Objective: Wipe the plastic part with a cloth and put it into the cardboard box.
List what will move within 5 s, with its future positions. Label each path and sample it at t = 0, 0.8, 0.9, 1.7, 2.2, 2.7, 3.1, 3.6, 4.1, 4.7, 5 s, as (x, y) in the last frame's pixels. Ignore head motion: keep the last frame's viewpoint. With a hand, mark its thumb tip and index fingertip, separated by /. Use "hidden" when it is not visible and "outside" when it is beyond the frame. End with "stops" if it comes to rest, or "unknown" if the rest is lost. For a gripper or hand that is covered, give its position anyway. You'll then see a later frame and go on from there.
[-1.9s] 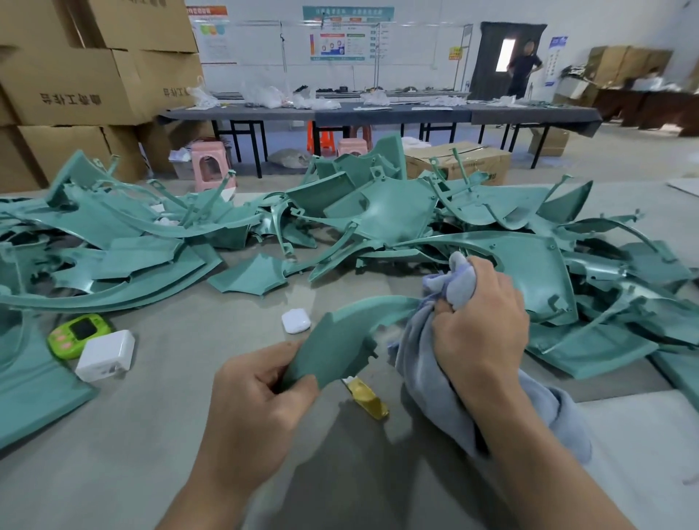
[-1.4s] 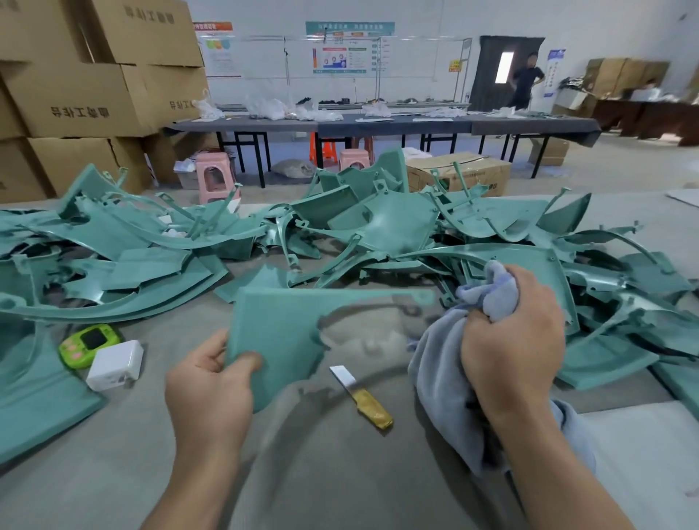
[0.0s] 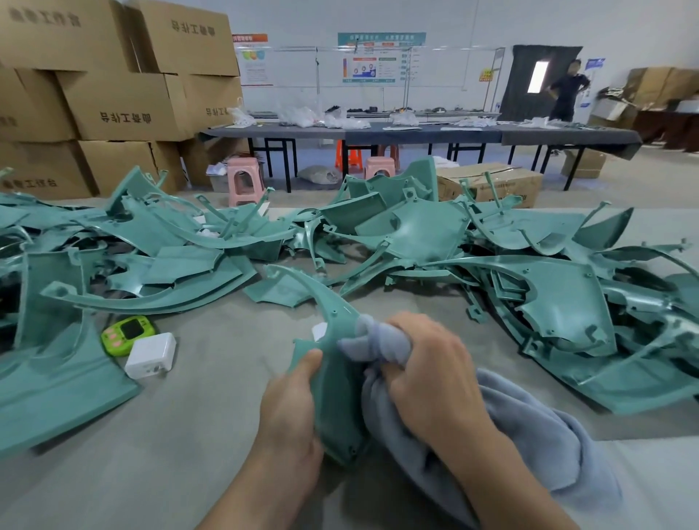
green curved plastic part: (336, 377) (345, 395) (350, 393) (377, 384) (366, 393) (346, 355) (344, 399) (328, 382) (330, 375) (362, 321) (382, 341)
blue-grey cloth: (497, 421) (503, 426) (504, 421) (454, 349) (424, 397) (459, 416) (497, 420) (507, 422) (523, 410) stops
left hand: (319, 354)/(345, 358) (329, 358)/(348, 371) (330, 359)/(350, 365) (353, 364)/(336, 355) (335, 355)/(326, 355) (310, 346)/(317, 356) (309, 353)/(319, 369) (297, 347)/(304, 369) (295, 342)/(312, 348) (339, 376)/(361, 332) (349, 360)/(329, 309)
right hand: (363, 337)/(353, 354) (373, 343)/(372, 348) (401, 323)/(400, 320) (409, 242)/(390, 237) (424, 365)/(434, 362) (318, 480)/(326, 472) (371, 347)/(371, 342) (374, 364)/(376, 359) (365, 364)/(378, 314) (354, 372)/(358, 329) (395, 350)/(380, 337)

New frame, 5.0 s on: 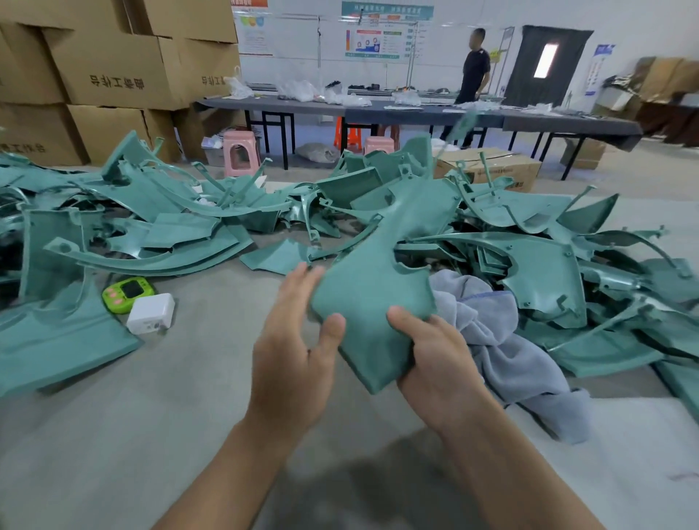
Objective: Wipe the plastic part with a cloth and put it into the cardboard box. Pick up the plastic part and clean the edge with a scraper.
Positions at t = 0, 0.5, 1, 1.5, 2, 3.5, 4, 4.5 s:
green curved plastic part: (371, 306) (491, 406) hidden hidden hidden hidden hidden hidden
green curved plastic part: (435, 205) (435, 205) hidden hidden hidden (409, 200) (407, 200) (303, 191)
left hand: (339, 316)/(322, 269) (480, 427)/(503, 402) unknown
right hand: (382, 311)/(369, 300) (536, 439)/(515, 433) unknown

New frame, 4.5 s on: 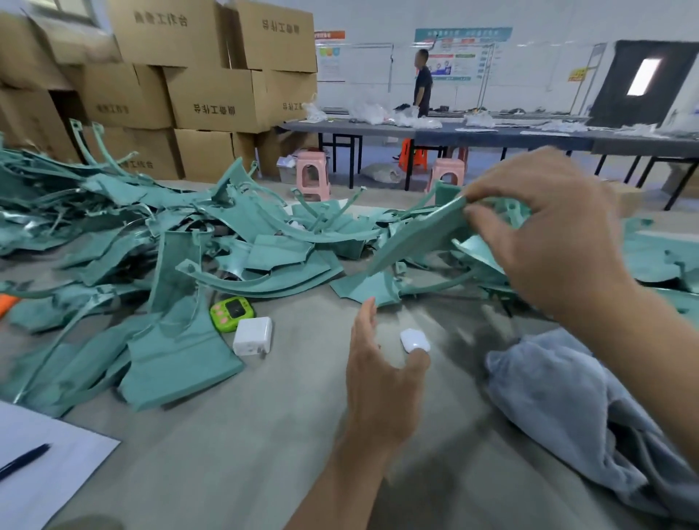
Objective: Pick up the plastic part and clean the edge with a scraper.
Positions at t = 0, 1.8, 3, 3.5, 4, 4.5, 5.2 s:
yellow-handled scraper: hidden (528, 417) (486, 399) (534, 433) (486, 374) (524, 367) (513, 377)
green curved plastic part: (431, 232) (439, 323) (425, 333) (442, 338) (447, 341) (462, 340) (467, 346)
left hand: (423, 343)/(374, 293) (382, 363)/(391, 334) (407, 408)/(406, 357) (392, 392)/(395, 353) (404, 365)/(399, 337) (411, 356)/(401, 334) (416, 357)/(409, 334)
right hand: (465, 208)/(460, 198) (514, 381)/(516, 382) (486, 429)/(502, 425) (538, 445)/(548, 450) (490, 387)/(491, 398) (522, 372)/(528, 409) (514, 374)/(531, 410)

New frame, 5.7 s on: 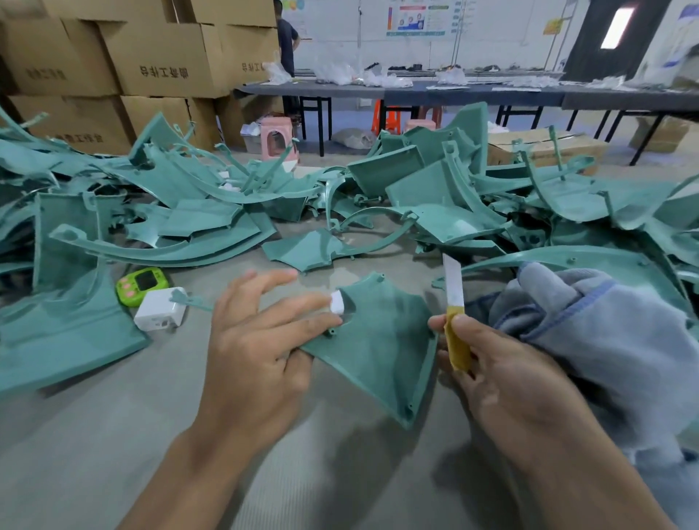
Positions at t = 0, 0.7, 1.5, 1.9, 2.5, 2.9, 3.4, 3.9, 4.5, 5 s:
yellow-handled scraper: (455, 315) (461, 298) (389, 331) (388, 321) (411, 309) (421, 304) (406, 307) (372, 321) (411, 313) (435, 301)
green curved plastic part: (380, 341) (372, 307) (298, 286) (352, 324) (319, 329) (319, 331) (318, 331) stops
left hand: (292, 329)/(335, 309) (359, 314)/(373, 311) (315, 303)/(319, 285) (319, 339)/(353, 306) (278, 348)/(282, 354) (269, 350)/(274, 351) (270, 346)/(277, 346) (262, 353)/(269, 355) (264, 353)/(269, 354) (264, 350)/(274, 348)
right hand: (449, 322)/(427, 323) (446, 307)/(431, 298) (377, 336)/(363, 342) (396, 337)/(395, 367) (418, 323)/(426, 353) (422, 316)/(422, 341) (408, 323)/(410, 349) (382, 337)/(385, 360) (420, 321)/(429, 357) (437, 309)/(442, 334)

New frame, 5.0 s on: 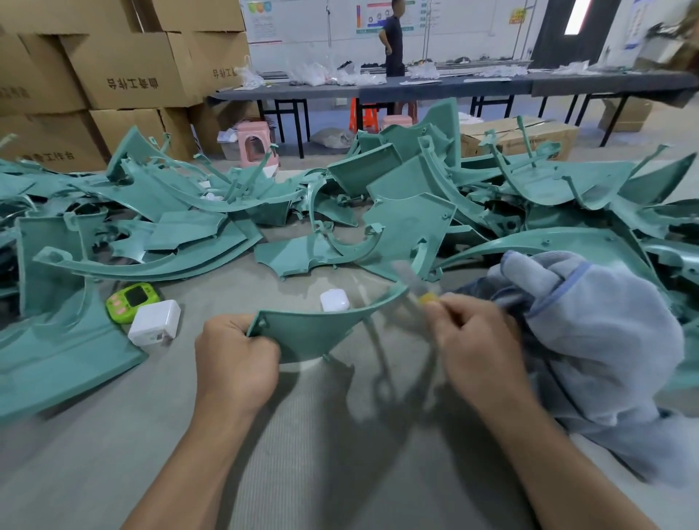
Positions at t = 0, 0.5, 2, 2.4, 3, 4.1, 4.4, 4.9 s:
yellow-handled scraper: (422, 293) (408, 302) (492, 258) (521, 254) (439, 288) (424, 359) (424, 354) (386, 330)
green curved plastic part: (308, 331) (312, 334) hidden (332, 345) (331, 313) (339, 335) (336, 336) (328, 313)
right hand: (424, 300)/(431, 323) (413, 313)/(426, 343) (497, 272)/(487, 301) (529, 266)/(514, 304) (440, 300)/(440, 333) (419, 357)/(436, 387) (420, 352)/(437, 384) (390, 344)/(377, 359)

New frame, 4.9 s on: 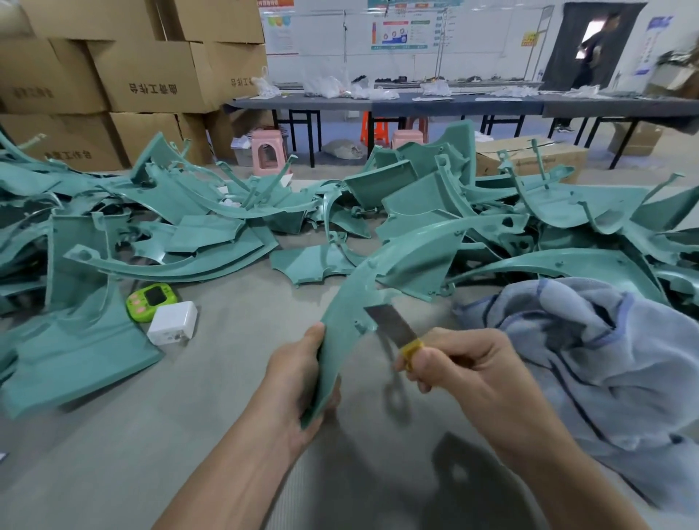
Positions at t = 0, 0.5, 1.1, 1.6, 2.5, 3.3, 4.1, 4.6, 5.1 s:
yellow-handled scraper: (405, 342) (398, 338) (426, 317) (383, 330) (392, 334) (427, 321) (418, 329) (421, 333) (426, 316)
green curved plastic part: (344, 322) (346, 322) (315, 304) (326, 317) (329, 320) (376, 345) (331, 324) (331, 314) (331, 312)
left hand: (322, 323)/(336, 346) (322, 326)/(335, 352) (295, 312)/(310, 322) (305, 312)/(317, 322) (306, 318)/(319, 326) (332, 368)/(329, 292) (313, 360)/(303, 350) (311, 355)/(311, 306) (308, 351)/(306, 304)
right hand: (409, 356)/(395, 370) (397, 344)/(395, 356) (429, 326)/(408, 341) (390, 342)/(383, 340) (390, 350)/(389, 339) (420, 333)/(411, 333) (423, 334)/(418, 364) (423, 333)/(404, 348) (426, 322)/(407, 351)

